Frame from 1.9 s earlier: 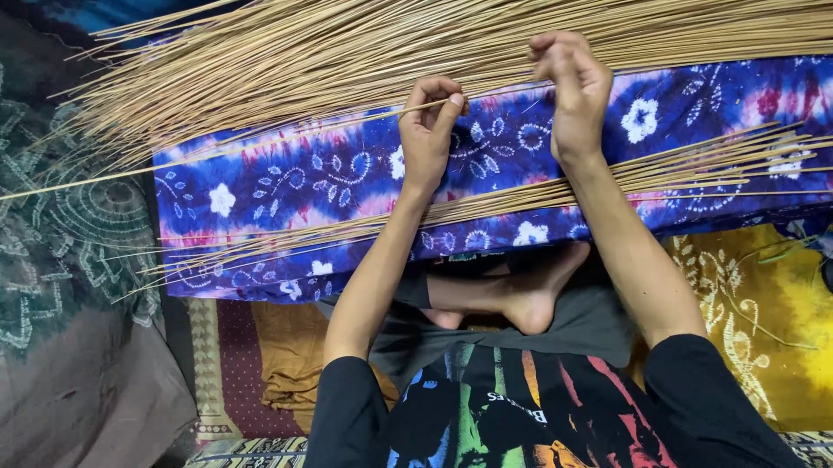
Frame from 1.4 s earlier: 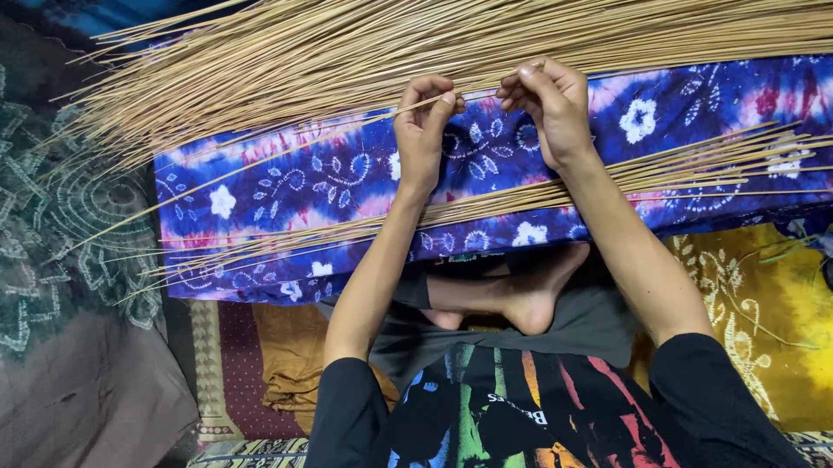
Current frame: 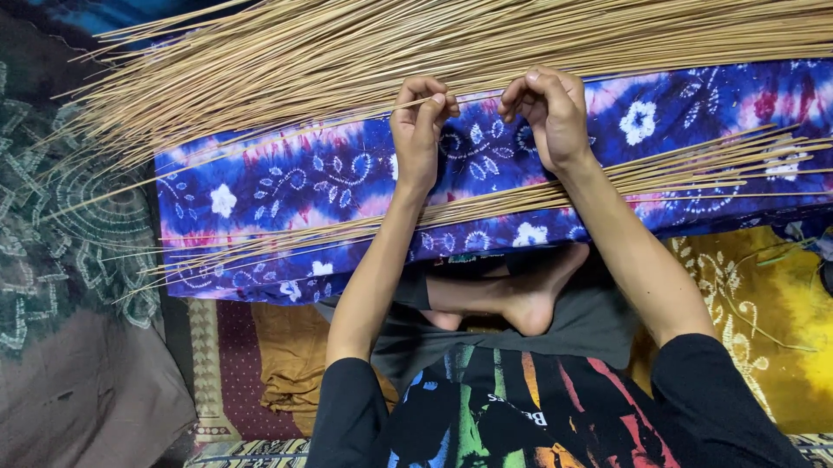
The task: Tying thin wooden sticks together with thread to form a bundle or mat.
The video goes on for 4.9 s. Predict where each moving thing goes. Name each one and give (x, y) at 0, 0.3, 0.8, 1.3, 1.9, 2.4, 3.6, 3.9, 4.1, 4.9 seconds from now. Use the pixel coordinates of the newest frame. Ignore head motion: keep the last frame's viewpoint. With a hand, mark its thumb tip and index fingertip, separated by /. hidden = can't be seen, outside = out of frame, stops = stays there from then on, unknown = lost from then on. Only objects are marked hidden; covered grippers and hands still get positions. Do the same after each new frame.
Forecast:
left hand: (440, 98)/(440, 89) (438, 99)/(439, 92) (439, 101)/(439, 95) (441, 95)/(441, 88) (447, 96)/(447, 90) (451, 97)/(451, 89) (457, 96)/(454, 82) (451, 93)/(456, 83) stops
right hand: (531, 77)/(509, 97) (529, 75)/(509, 100) (524, 73)/(509, 100) (525, 74)/(521, 86) (515, 78)/(511, 88) (512, 79)/(507, 87) (536, 63)/(530, 68) (512, 79)/(512, 77) (507, 84)/(509, 83) (508, 86)/(506, 77)

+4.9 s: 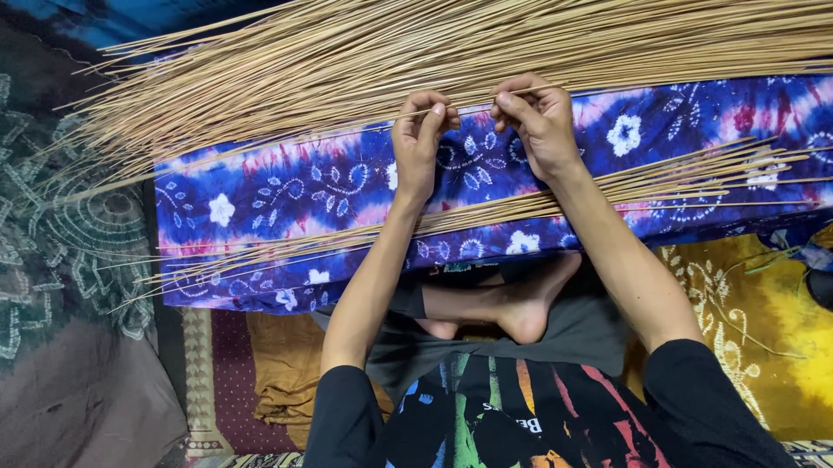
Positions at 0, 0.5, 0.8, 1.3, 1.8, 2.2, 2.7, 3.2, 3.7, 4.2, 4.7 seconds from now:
left hand: (442, 107)/(446, 101) (443, 113)/(448, 103) (443, 110)/(448, 101) (451, 119)/(454, 104) (429, 111)/(451, 102) (426, 114)/(432, 104) (442, 112)/(447, 101) (427, 107)/(435, 100) (435, 108)/(439, 99) (451, 115)/(456, 106) (446, 112)/(451, 103)
right hand: (499, 100)/(496, 91) (492, 106)/(489, 93) (506, 94)/(506, 88) (491, 105)/(492, 95) (489, 108)/(490, 98) (506, 95)/(501, 89) (493, 101)/(486, 96) (511, 88)/(502, 89) (512, 89)/(509, 84) (492, 106)/(486, 97) (501, 98)/(497, 89)

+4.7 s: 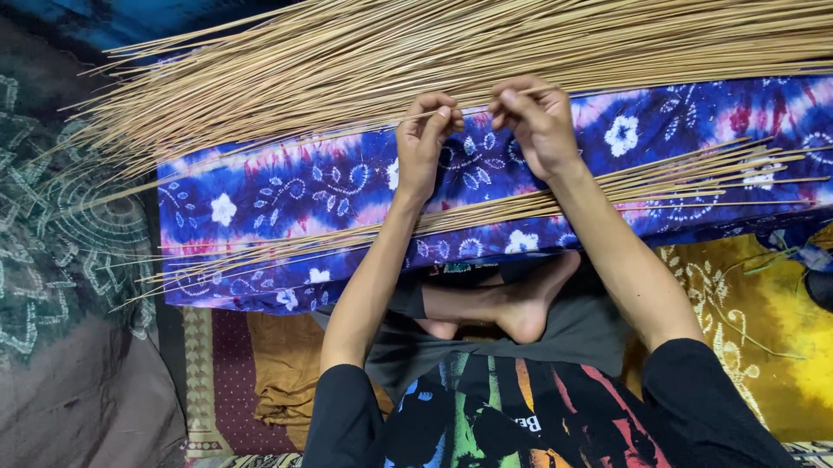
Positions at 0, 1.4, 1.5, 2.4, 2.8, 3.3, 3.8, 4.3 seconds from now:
thin wooden stick: (302, 137) (320, 134) (325, 131) (345, 125) (349, 129) (355, 128) (371, 120) (384, 127)
right hand: (502, 98)/(499, 89) (507, 93)/(510, 89) (497, 99)/(497, 92) (521, 90)/(522, 85) (496, 104)/(494, 98) (511, 95)/(514, 88) (525, 89)/(525, 81) (496, 109)/(494, 100)

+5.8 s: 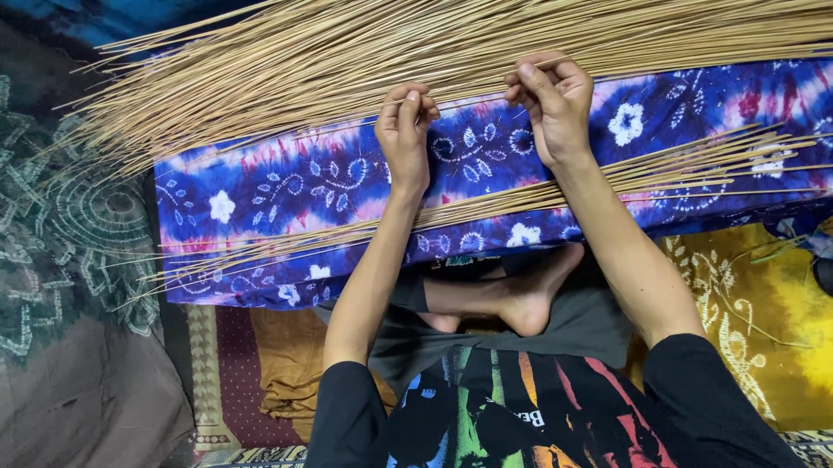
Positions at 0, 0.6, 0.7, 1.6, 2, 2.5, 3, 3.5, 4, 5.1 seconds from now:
thin wooden stick: (404, 100) (432, 107) (436, 107) (459, 110) (463, 106) (468, 108) (473, 117) (472, 104) stops
left hand: (414, 96)/(423, 90) (453, 107)/(453, 100) (452, 107)/(454, 101) (428, 101)/(452, 116) (457, 115)/(459, 110) (456, 118)/(454, 109) (439, 125)/(441, 120) (446, 114)/(454, 104) (452, 119)/(455, 111) (457, 115)/(452, 109)
right hand: (523, 72)/(526, 62) (479, 102)/(477, 93) (479, 103)/(477, 93) (468, 115)/(464, 104) (474, 110)/(470, 101) (473, 114)/(469, 104) (460, 126)/(455, 116) (477, 107)/(475, 97) (474, 113)/(470, 103) (473, 112)/(469, 102)

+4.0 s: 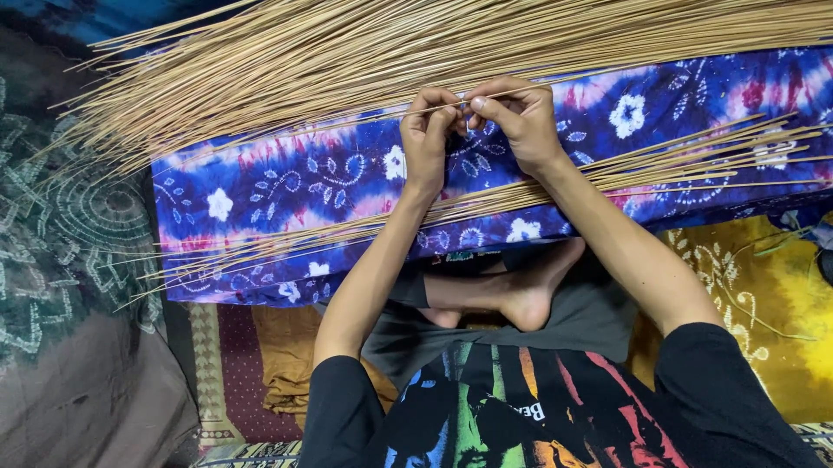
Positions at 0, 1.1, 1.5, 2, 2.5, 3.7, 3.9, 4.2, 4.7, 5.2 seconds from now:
left hand: (451, 112)/(455, 104) (456, 108)/(451, 101) (440, 101)/(450, 111) (455, 103)/(462, 97) (480, 109)/(485, 98) (449, 108)/(447, 100) (437, 110)/(437, 106) (447, 108)/(450, 98) (444, 108)/(448, 97) (450, 112)/(447, 108)
right hand: (474, 106)/(470, 95) (473, 104)/(469, 94) (467, 113)/(462, 104) (481, 98)/(479, 88) (499, 89)/(498, 91) (469, 105)/(466, 93) (460, 114)/(454, 102) (468, 106)/(466, 94) (484, 96)/(483, 86) (465, 111)/(463, 100)

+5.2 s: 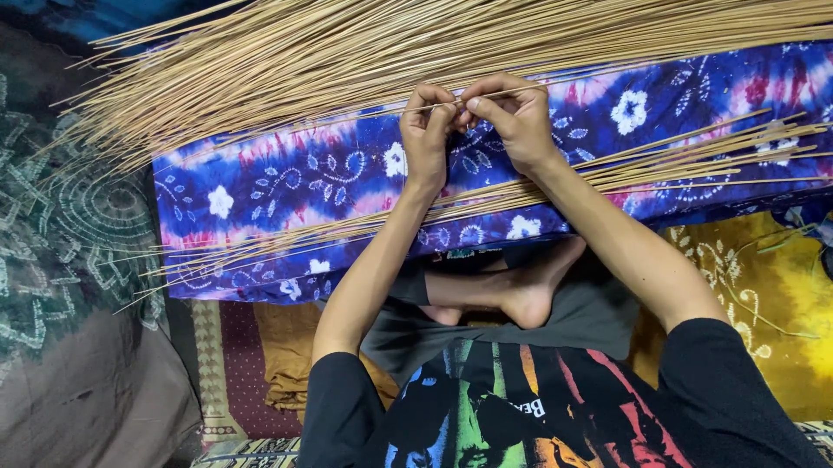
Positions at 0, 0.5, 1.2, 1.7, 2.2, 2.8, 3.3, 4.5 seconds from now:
thin wooden stick: (484, 96) (485, 95) (488, 105) (483, 85) (482, 86) (476, 83) (469, 87) (469, 85)
left hand: (452, 107)/(449, 103) (447, 107)/(454, 98) (440, 107)/(438, 109) (410, 89)/(409, 81) (457, 92)/(461, 94) (432, 86)/(444, 81) (437, 89)/(456, 87) (404, 86)/(443, 83)
right hand: (468, 106)/(466, 95) (471, 103)/(469, 92) (457, 116)/(453, 106) (494, 82)/(490, 76) (490, 86)/(486, 80) (518, 65)/(515, 59) (504, 68)/(507, 51) (501, 69)/(503, 49)

